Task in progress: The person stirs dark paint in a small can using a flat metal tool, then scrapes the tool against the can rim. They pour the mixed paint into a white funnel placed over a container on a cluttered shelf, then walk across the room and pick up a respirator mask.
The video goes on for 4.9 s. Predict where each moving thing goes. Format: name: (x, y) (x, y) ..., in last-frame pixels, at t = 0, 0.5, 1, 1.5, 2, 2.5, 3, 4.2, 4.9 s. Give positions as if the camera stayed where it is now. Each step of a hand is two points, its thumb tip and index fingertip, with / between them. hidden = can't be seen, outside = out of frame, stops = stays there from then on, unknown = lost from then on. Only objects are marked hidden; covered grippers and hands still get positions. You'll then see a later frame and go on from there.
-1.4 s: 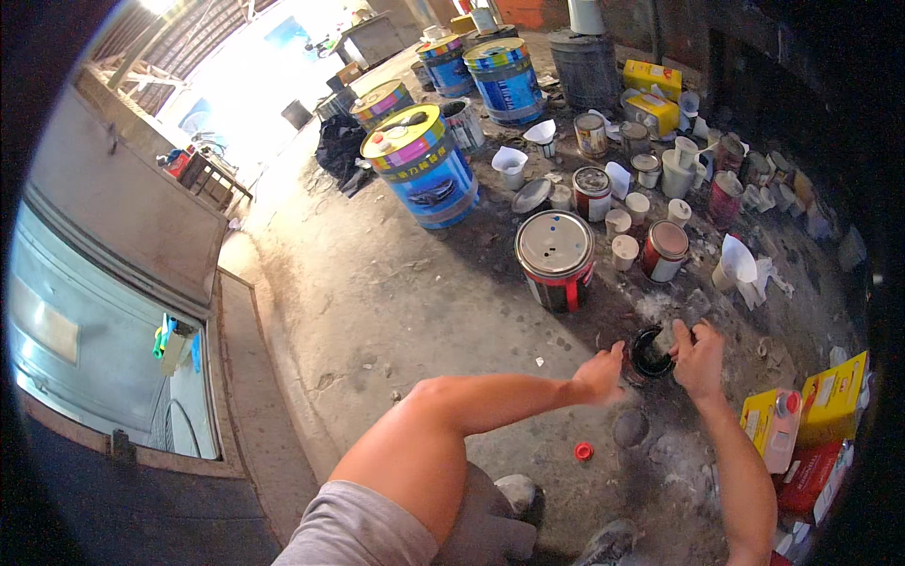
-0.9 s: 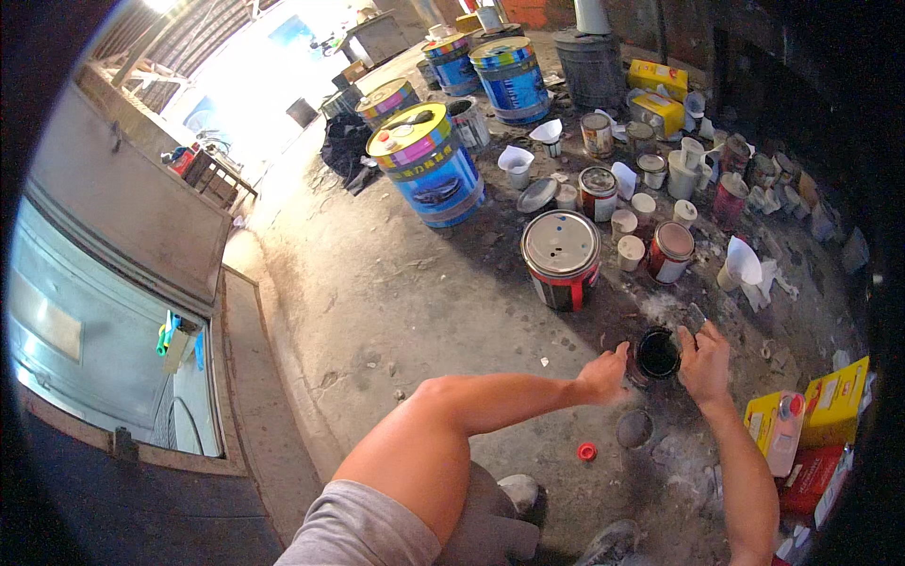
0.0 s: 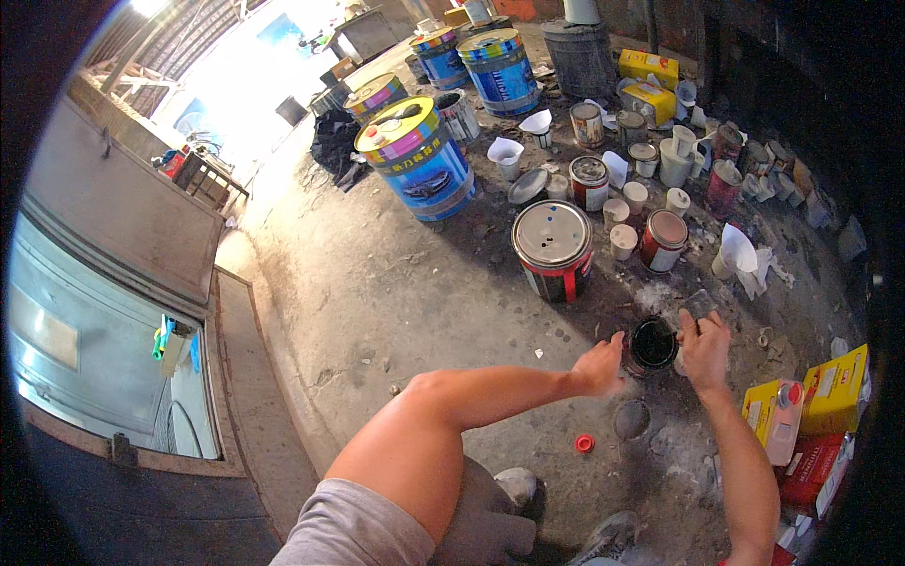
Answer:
small can of dark paint: (649, 347) (649, 347) (649, 347) (649, 347) (649, 347) (649, 347) (649, 347) (659, 341) (698, 366)
flat metal stirring blade: (686, 316) (678, 321) (677, 317) (680, 318) (681, 320) (717, 326) (751, 328) (701, 321) (757, 371)
left hand: (621, 384)/(616, 333) (619, 384)/(616, 333) (619, 384)/(616, 334) (620, 384)/(618, 334) (621, 385)/(617, 332) (613, 384)/(610, 331) (608, 376)/(598, 329) (654, 381)/(651, 308) (670, 390)/(700, 337)
right hand: (682, 315)/(692, 340) (678, 318)/(688, 342) (681, 316)/(689, 342) (678, 317)/(687, 343) (683, 317)/(691, 342) (727, 313)/(723, 340) (806, 315)/(800, 332) (700, 322)/(700, 340) (747, 369)/(740, 390)

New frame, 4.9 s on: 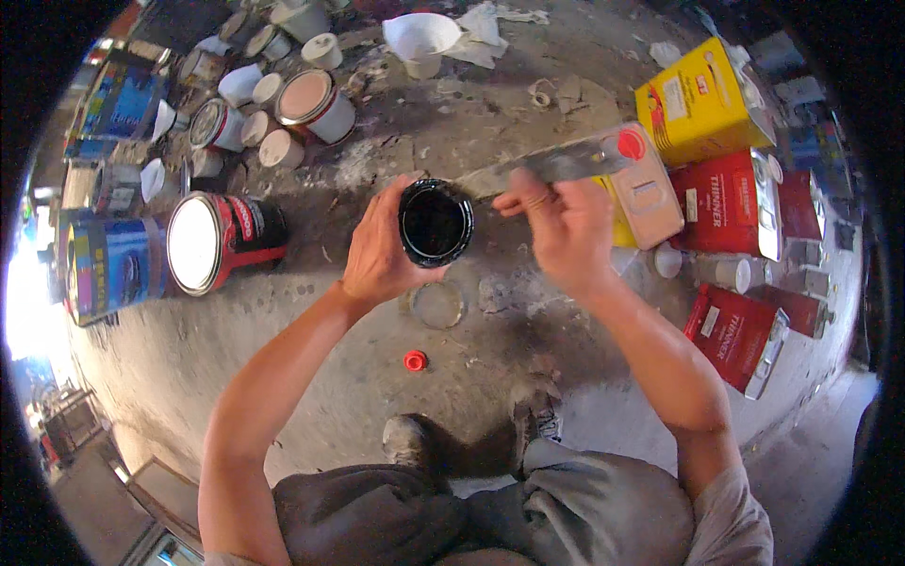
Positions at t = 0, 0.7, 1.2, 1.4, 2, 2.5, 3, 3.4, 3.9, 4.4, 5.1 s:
small can of dark paint: (434, 224) (472, 226) (466, 228) (466, 233) (466, 237) (458, 237) (427, 215) (402, 221) (407, 234) (438, 261) (442, 254)
flat metal stirring blade: (530, 168) (580, 172) (554, 184) (568, 173) (566, 178) (559, 193) (615, 152) (633, 104) (626, 147) (558, 204) (536, 208)
left hand: (440, 258)/(418, 181) (464, 262)/(444, 179) (464, 260)/(436, 180) (464, 264)/(433, 181) (464, 273)/(427, 180) (461, 271)/(416, 182) (465, 249)/(369, 157) (454, 242)/(348, 159) (448, 260)/(357, 169) (449, 288)/(399, 196) (447, 286)/(398, 193)
right hand: (508, 182)/(523, 208) (561, 184)/(563, 209) (545, 189)/(557, 215) (549, 187)/(560, 215) (552, 188)/(560, 220) (547, 198)/(564, 233) (738, 157)/(710, 165) (813, 168)/(782, 150) (757, 162)/(727, 165) (566, 202)/(558, 228) (523, 225)/(543, 248)

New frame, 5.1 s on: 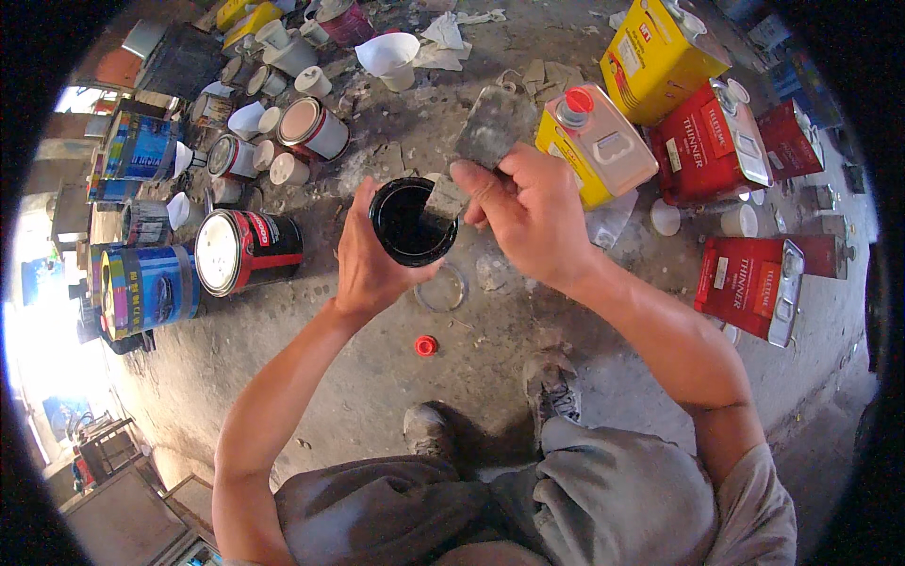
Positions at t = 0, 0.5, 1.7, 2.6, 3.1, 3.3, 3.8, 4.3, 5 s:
small can of dark paint: (413, 222) (407, 221) (396, 200) (408, 223) (410, 224) (411, 227) (413, 232) (415, 227) (377, 201)
flat metal stirring blade: (470, 158) (487, 149) (533, 95) (463, 170) (471, 149) (462, 161) (458, 158) (467, 168) (510, 83)
left hand: (434, 260)/(373, 180) (428, 255)/(357, 178) (426, 230)/(343, 161) (426, 261)/(368, 181) (427, 260)/(368, 183) (429, 263)/(371, 185) (431, 270)/(369, 189) (434, 266)/(371, 186) (409, 224)/(323, 178)
right hand: (458, 172)/(489, 194) (500, 130)/(514, 167) (633, 48)/(618, 70) (456, 179)/(484, 209) (456, 162)/(478, 191) (452, 169)/(475, 194) (456, 164)/(475, 192) (462, 172)/(479, 195) (647, 34)/(638, 53)

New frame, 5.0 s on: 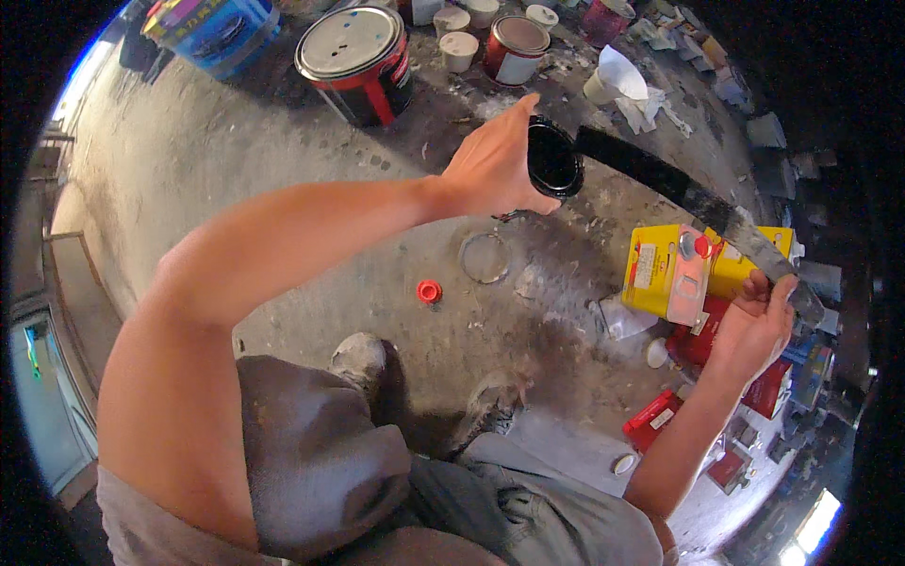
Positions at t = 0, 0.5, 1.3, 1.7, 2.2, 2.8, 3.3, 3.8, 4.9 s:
small can of dark paint: (550, 160) (553, 163) (520, 182) (480, 167) (479, 143) hidden hidden hidden hidden
flat metal stirring blade: (704, 207) (713, 201) (569, 103) (492, 92) (497, 59) hidden hidden hidden hidden
left hand: (550, 200)/(531, 98) (553, 203)/(534, 99) (507, 226)/(508, 125) (489, 217)/(449, 121) (490, 190)/(444, 96) unknown
right hand: (791, 280)/(775, 278) (802, 290)/(786, 285) (656, 213)/(653, 204) (632, 284)/(627, 276) (663, 361)/(645, 339) (691, 543)/(672, 510) unknown

